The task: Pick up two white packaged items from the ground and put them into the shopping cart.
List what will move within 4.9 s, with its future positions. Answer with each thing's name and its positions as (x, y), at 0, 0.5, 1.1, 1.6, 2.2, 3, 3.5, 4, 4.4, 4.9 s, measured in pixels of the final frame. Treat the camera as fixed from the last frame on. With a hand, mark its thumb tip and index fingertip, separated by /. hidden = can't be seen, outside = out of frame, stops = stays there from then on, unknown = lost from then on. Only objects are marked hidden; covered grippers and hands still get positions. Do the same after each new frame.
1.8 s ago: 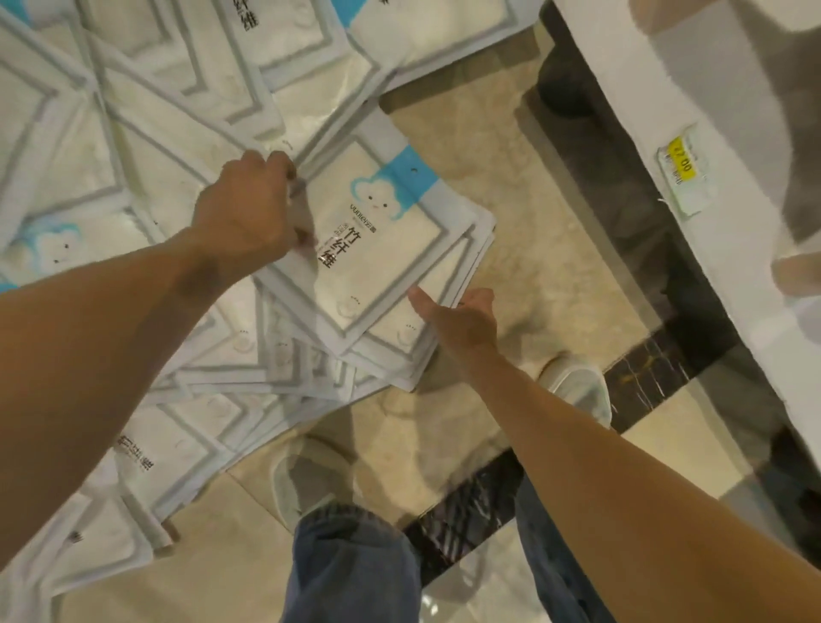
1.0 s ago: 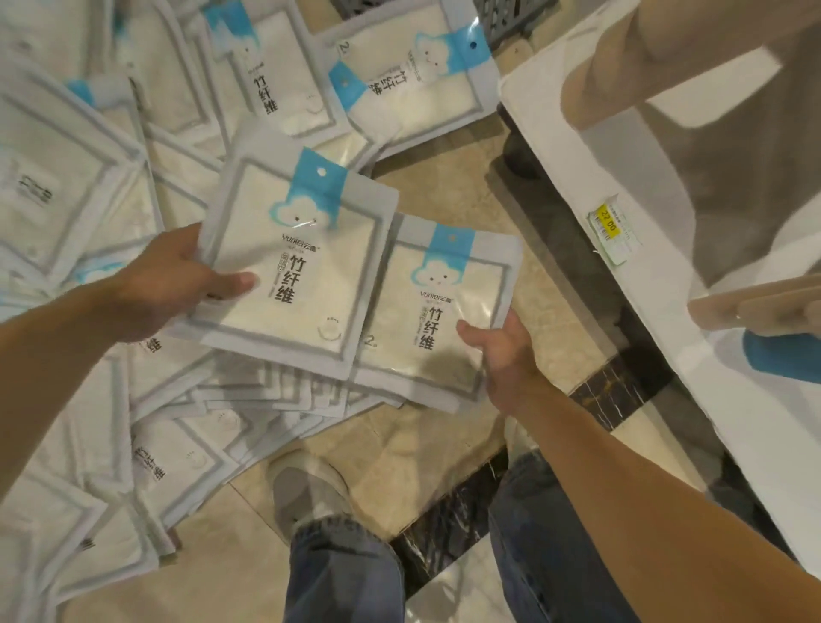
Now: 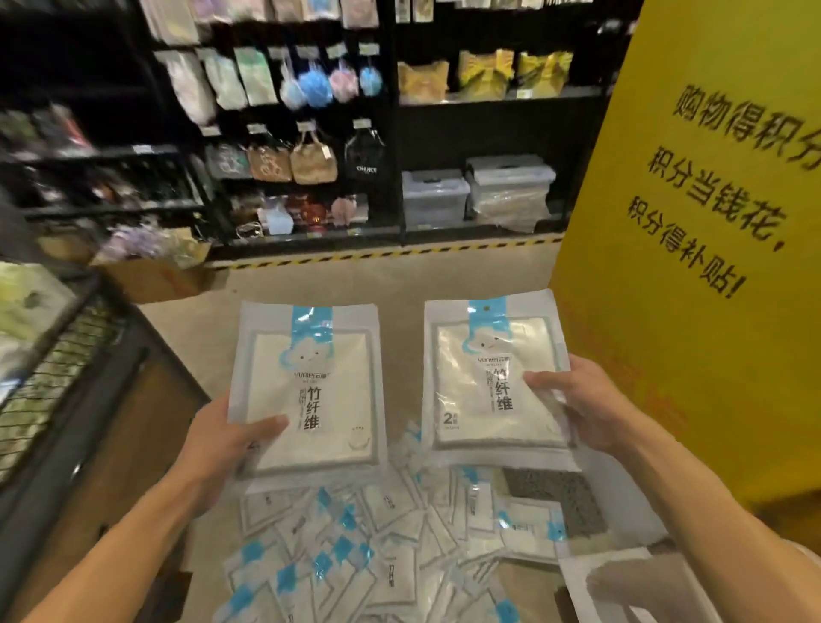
white cloth packet with blue tab: (309, 392) outside hidden hidden hidden hidden hidden hidden hidden hidden
white cloth packet with blue tab: (496, 382) (367, 411) hidden hidden hidden outside outside stops
left hand: (288, 423)/(277, 395) outside unknown
right hand: (523, 385)/(521, 366) (401, 385)/(388, 351) unknown

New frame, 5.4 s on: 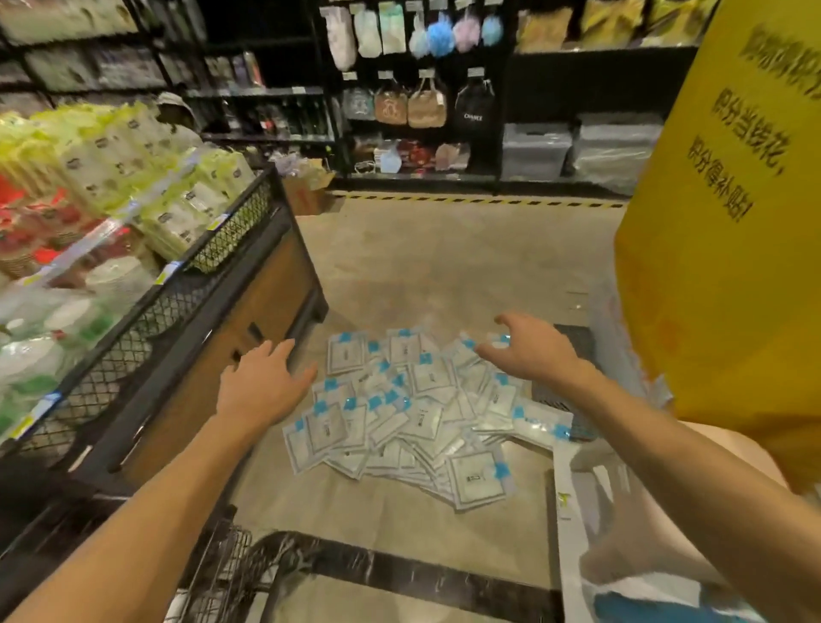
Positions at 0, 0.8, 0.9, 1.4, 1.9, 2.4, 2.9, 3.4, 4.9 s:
white cloth packet with blue tab: (326, 428) (326, 428) (326, 428) (326, 428) (326, 428) (323, 425) (300, 393) (230, 300) outside
white cloth packet with blue tab: (353, 425) (353, 425) (353, 425) (353, 425) (353, 425) (355, 420) (359, 378) (324, 284) outside
left hand: (316, 358)/(290, 335) (320, 323)/(312, 311) (307, 328)/(300, 318) (302, 401)/(291, 396) (320, 433)/(306, 436) (320, 435)/(312, 438) (297, 406)/(288, 400) (225, 321)/(214, 311) outside
right hand: (472, 343)/(497, 317) (447, 320)/(476, 311) (427, 321)/(452, 310) (371, 379)/(388, 371) (357, 421)/(372, 414) (364, 418)/(365, 416) (371, 371)/(371, 365) (338, 276)/(338, 274) outside

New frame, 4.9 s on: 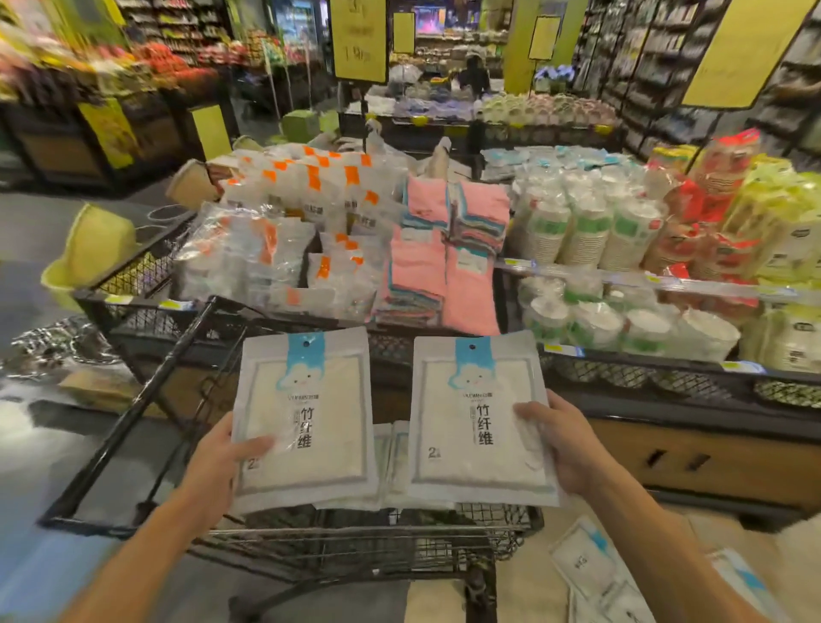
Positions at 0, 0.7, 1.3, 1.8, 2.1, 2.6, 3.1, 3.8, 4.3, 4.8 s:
white cloth packet with blue tab: (305, 417) (342, 399) (354, 437) (355, 437) (355, 437) (355, 437) (355, 437) hidden hidden hidden
white cloth packet with blue tab: (480, 419) (447, 420) (419, 456) (420, 461) (420, 461) (420, 461) (420, 461) (420, 461) hidden hidden
left hand: (276, 444)/(272, 411) (320, 440)/(315, 427) (340, 468)/(324, 460) (351, 453)/(336, 438) (348, 399)/(333, 382) (349, 309)/(328, 292) (416, 280)/(408, 253) (642, 424)/(633, 376) outside/(804, 561) (798, 596)/(783, 545)
right hand: (514, 411)/(510, 396) (467, 413)/(469, 408) (430, 454)/(444, 455) (427, 447)/(446, 427) (426, 400)/(442, 380) (423, 319)/(446, 307) (500, 306)/(543, 295) outside outside outside

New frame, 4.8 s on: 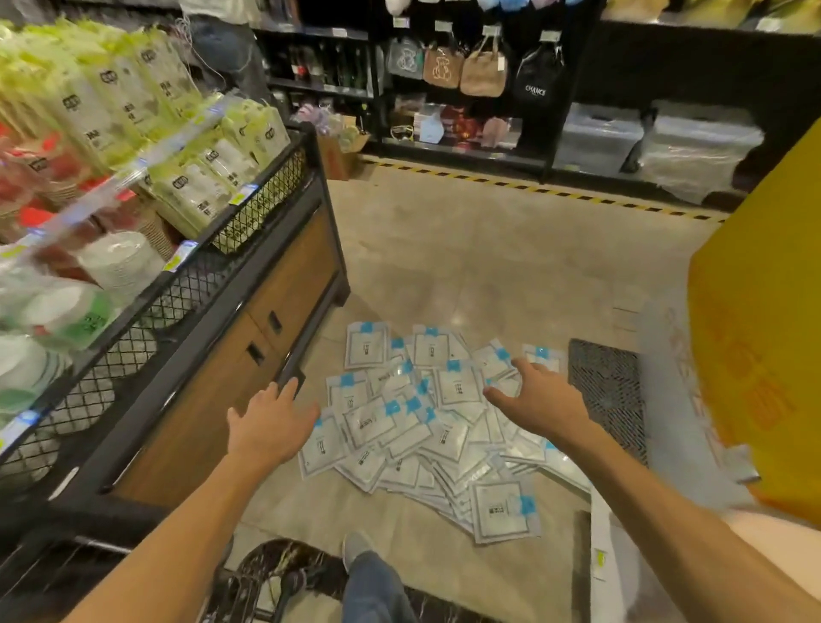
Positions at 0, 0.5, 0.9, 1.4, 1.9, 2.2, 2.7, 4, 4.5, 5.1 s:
white cloth packet with blue tab: (322, 443) (322, 443) (322, 443) (320, 443) (315, 448) (319, 438) (308, 385) outside hidden outside
white cloth packet with blue tab: (371, 421) (371, 421) (371, 421) (370, 419) (381, 430) (381, 427) (381, 368) outside outside outside
left hand: (317, 398)/(292, 372) (286, 395)/(271, 381) (309, 440)/(294, 431) (323, 455)/(297, 456) (314, 460)/(306, 459) (315, 451)/(305, 443) (301, 398)/(294, 386) outside unknown
right hand: (481, 386)/(512, 360) (390, 369)/(413, 352) (382, 414)/(402, 401) (372, 423)/(401, 429) (384, 431)/(410, 434) (394, 424)/(397, 420) (398, 359)/(394, 356) outside outside outside

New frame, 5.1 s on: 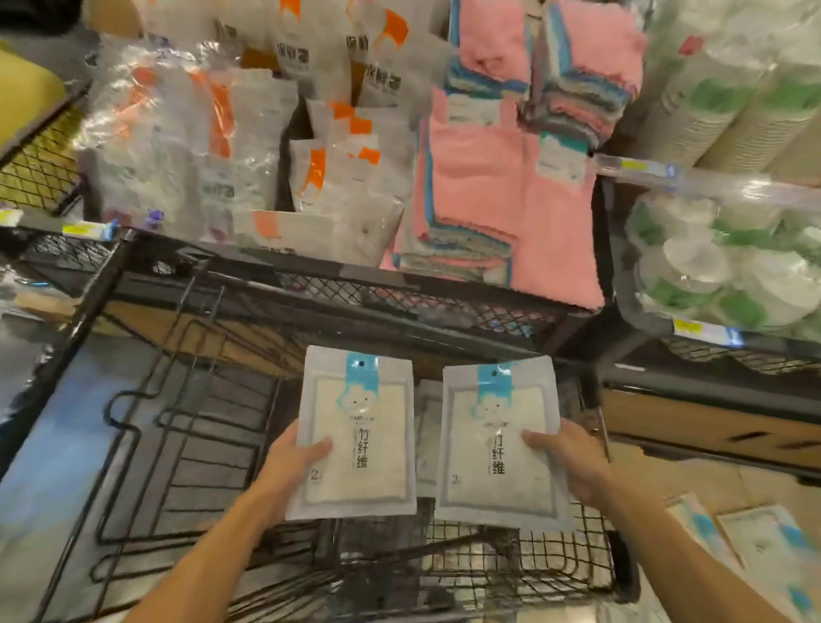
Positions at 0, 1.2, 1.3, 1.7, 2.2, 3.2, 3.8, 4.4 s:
white cloth packet with blue tab: (502, 443) (452, 445) stops
left hand: (331, 444)/(328, 425) (366, 421)/(349, 395) (371, 410)/(351, 382) (382, 352)/(350, 308) (557, 445)/(513, 339) outside outside outside/(782, 622)
right hand: (524, 436)/(519, 420) (460, 419)/(489, 403) (462, 409)/(488, 391) (517, 382)/(555, 343) outside unknown

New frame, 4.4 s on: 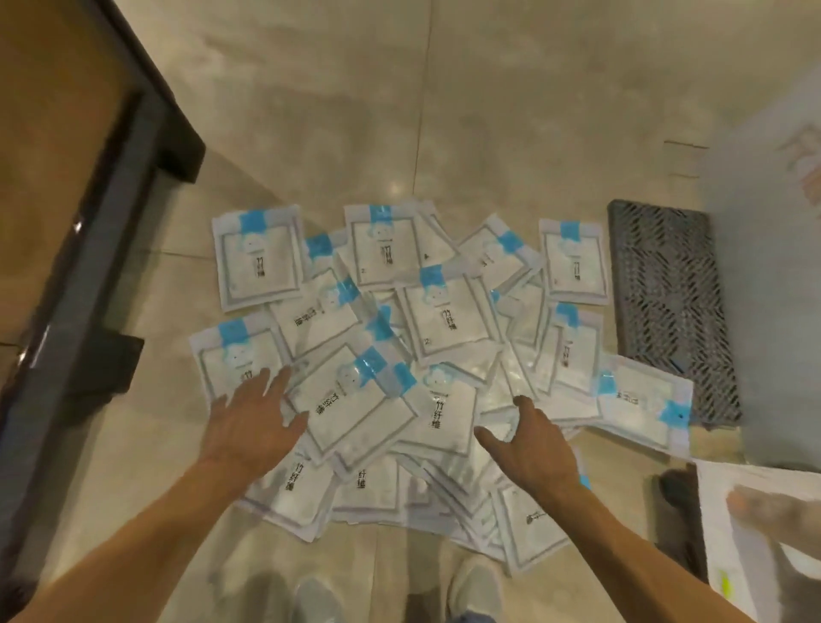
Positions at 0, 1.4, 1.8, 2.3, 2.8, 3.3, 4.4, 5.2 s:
white cloth packet with blue tab: (241, 364) (316, 372) hidden hidden hidden hidden hidden hidden
white cloth packet with blue tab: (439, 409) (503, 413) hidden hidden hidden hidden hidden hidden
left hand: (305, 408)/(282, 362) (298, 391)/(294, 360) unknown
right hand: (476, 425)/(515, 398) (535, 416)/(530, 398) unknown

